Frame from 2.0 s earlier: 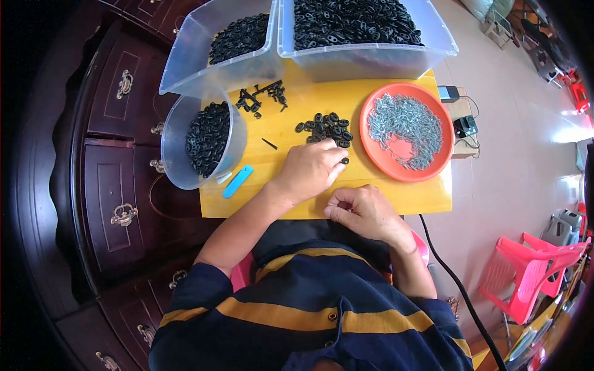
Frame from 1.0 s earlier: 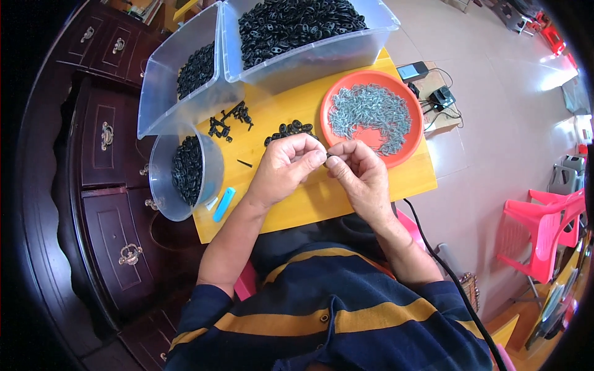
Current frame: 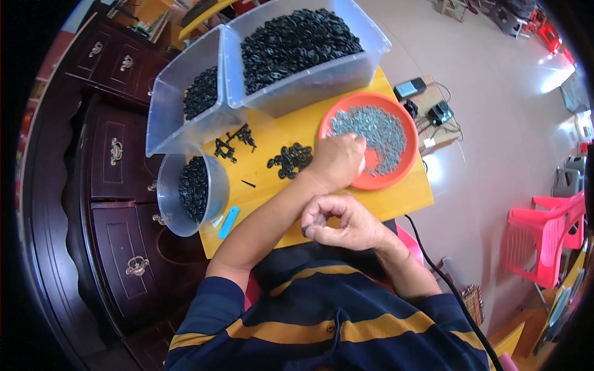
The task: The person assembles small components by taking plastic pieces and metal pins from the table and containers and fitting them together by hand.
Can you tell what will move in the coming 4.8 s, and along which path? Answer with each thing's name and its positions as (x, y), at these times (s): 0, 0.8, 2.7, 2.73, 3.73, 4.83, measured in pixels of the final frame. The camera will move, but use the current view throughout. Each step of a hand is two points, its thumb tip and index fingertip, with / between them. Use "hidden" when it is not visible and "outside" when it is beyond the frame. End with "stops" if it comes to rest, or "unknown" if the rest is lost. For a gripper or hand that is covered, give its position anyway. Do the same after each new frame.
small black plastic insert: (304, 231) (312, 231) (315, 238) (315, 238) (312, 237) (328, 213)
small metal pin: hidden hidden (294, 233) (294, 233) (306, 232) hidden
left hand: (361, 156)/(355, 151) (337, 153)/(337, 149) (305, 232)/(300, 227) (305, 232)/(301, 227) (305, 232)/(301, 229) (294, 190)/(291, 186)
right hand: (310, 233)/(308, 229) (317, 227)/(316, 222) (320, 228)/(317, 221) (320, 228)/(317, 222) (314, 231)/(315, 228) (333, 202)/(332, 198)

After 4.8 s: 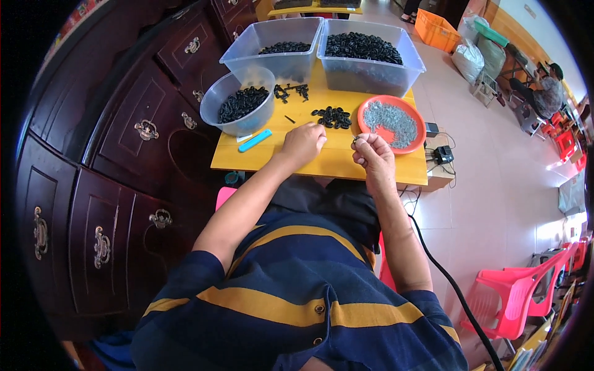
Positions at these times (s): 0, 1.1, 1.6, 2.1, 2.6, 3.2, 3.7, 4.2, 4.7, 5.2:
small black plastic insert: (355, 144) (363, 136) (344, 150) (341, 155) (337, 154) (338, 152) (340, 149) (341, 148) (344, 148) (353, 151)
black oval plastic shell: hidden (352, 165) (329, 146) (330, 150) (333, 153) (335, 151) (338, 147) (338, 148) (341, 147) (351, 151)
left hand: (323, 139)/(321, 136) (353, 172)/(358, 162) (332, 155)/(332, 139) (330, 159)/(334, 144) (333, 161)/(339, 148) (337, 161)/(341, 138) (339, 154)/(340, 142) (338, 154)/(340, 141) (340, 152)/(342, 143) (351, 154)/(353, 144)
right hand: (360, 141)/(359, 139) (368, 138)/(365, 135) (350, 148)/(349, 147) (345, 154)/(342, 152) (342, 155)/(340, 153) (342, 150)/(337, 153) (347, 145)/(344, 151) (347, 145)/(342, 152) (349, 145)/(342, 151) (361, 149)/(354, 154)

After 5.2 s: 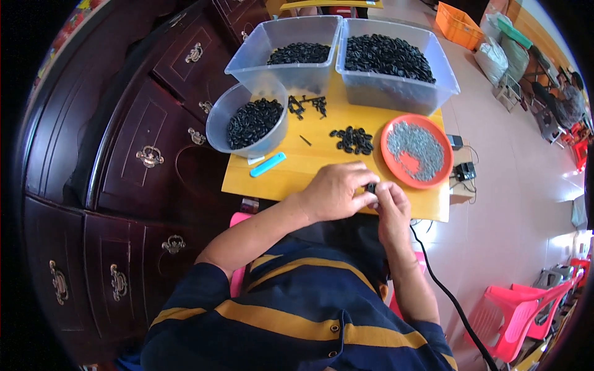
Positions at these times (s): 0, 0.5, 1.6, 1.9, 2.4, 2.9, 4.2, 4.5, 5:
small black plastic insert: hidden hidden hidden hidden hidden (352, 138) hidden hidden (337, 193)
left hand: (371, 194)/(374, 183) (301, 59)/(305, 35) (351, 140)/(354, 134) (349, 143)/(351, 138) (347, 144)/(348, 140) (346, 141)/(348, 136) (377, 154)/(382, 149) (396, 166)/(400, 166) (391, 167)/(394, 166)
right hand: (381, 185)/(374, 189) (357, 198)/(351, 201) (329, 191)/(329, 192) (330, 191)/(329, 190) (335, 181)/(334, 182) (343, 169)/(341, 173) (343, 196)/(341, 196) (339, 212)/(335, 206) (339, 200)/(329, 190)

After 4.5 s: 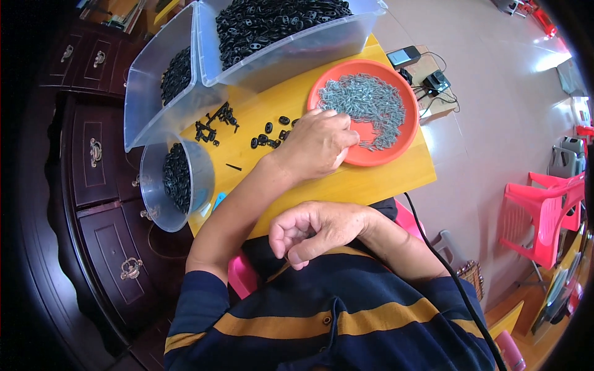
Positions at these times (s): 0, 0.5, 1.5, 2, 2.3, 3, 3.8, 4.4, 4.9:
small black plastic insert: hidden (280, 244) (277, 227) (286, 182) (288, 180) (287, 181) (287, 186) (300, 165) (303, 163)
small metal pin: hidden hidden hidden (270, 157) (280, 178) (288, 177) (287, 182) hidden hidden
left hand: (345, 145)/(350, 142) (340, 149)/(343, 144) (316, 155)/(313, 151) (265, 161)/(265, 158) (269, 181)/(271, 177) (273, 180)/(273, 170) (277, 187)/(278, 174) (275, 169)/(273, 155) (277, 166)/(272, 162)
right hand: (292, 265)/(285, 260) (286, 253)/(271, 245) (281, 226)/(277, 233) (289, 181)/(281, 178) (292, 179)/(282, 175) (291, 179)/(288, 172) (291, 184)/(296, 175) (306, 161)/(314, 154) (308, 160)/(316, 153)

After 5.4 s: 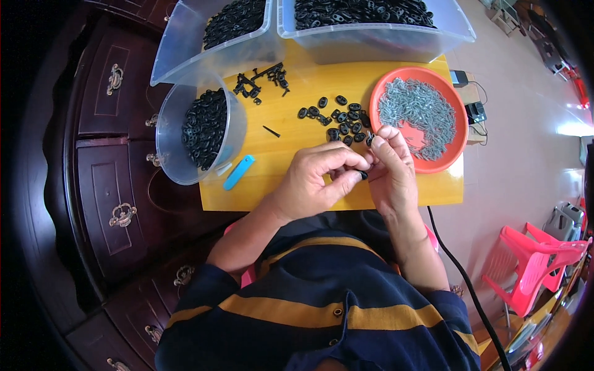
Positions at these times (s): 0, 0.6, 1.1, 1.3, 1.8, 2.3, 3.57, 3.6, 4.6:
small black plastic insert: (369, 140) (374, 137) (364, 145) (351, 152) (349, 155) (350, 155) (357, 154) (357, 154) (361, 146)
black oval plastic shell: (363, 174) (382, 190) (341, 146) (332, 141) (338, 144) (341, 144) (353, 148) (353, 148) (356, 145)
left hand: (355, 176)/(362, 168) (381, 196)/(380, 185) (336, 155)/(335, 140) (325, 146)/(325, 128) (334, 150)/(335, 128) (335, 149)/(338, 134) (355, 161)/(359, 136) (355, 160)/(359, 137) (355, 153)/(362, 133)
right hand: (377, 140)/(381, 133) (383, 136)/(382, 128) (373, 144)/(380, 134) (359, 151)/(367, 141) (356, 154)/(362, 147) (356, 154)/(363, 148) (368, 148)/(369, 140) (369, 147)/(369, 139) (369, 143)/(370, 136)

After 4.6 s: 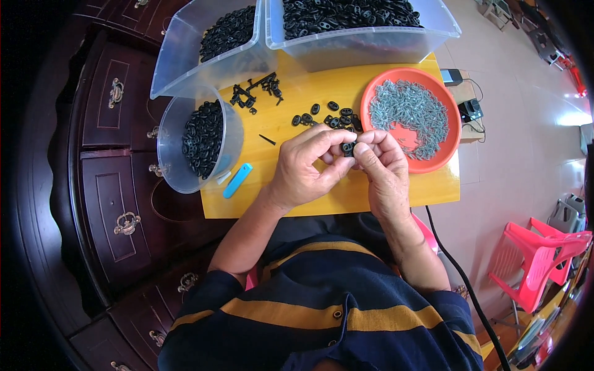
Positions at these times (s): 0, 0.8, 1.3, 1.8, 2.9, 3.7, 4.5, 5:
left hand: (348, 157)/(353, 137) (345, 161)/(355, 142) (357, 164)/(356, 139) (353, 164)/(356, 142) (350, 163)/(353, 146) (353, 157)/(358, 140) (308, 151)/(309, 146) (303, 129)/(306, 119)
right hand: (361, 146)/(362, 139) (358, 149)/(363, 143) (361, 150)/(366, 143) (361, 147)/(364, 140) (357, 149)/(364, 145) (364, 146)/(370, 142) (344, 161)/(349, 157) (322, 181)/(322, 177)

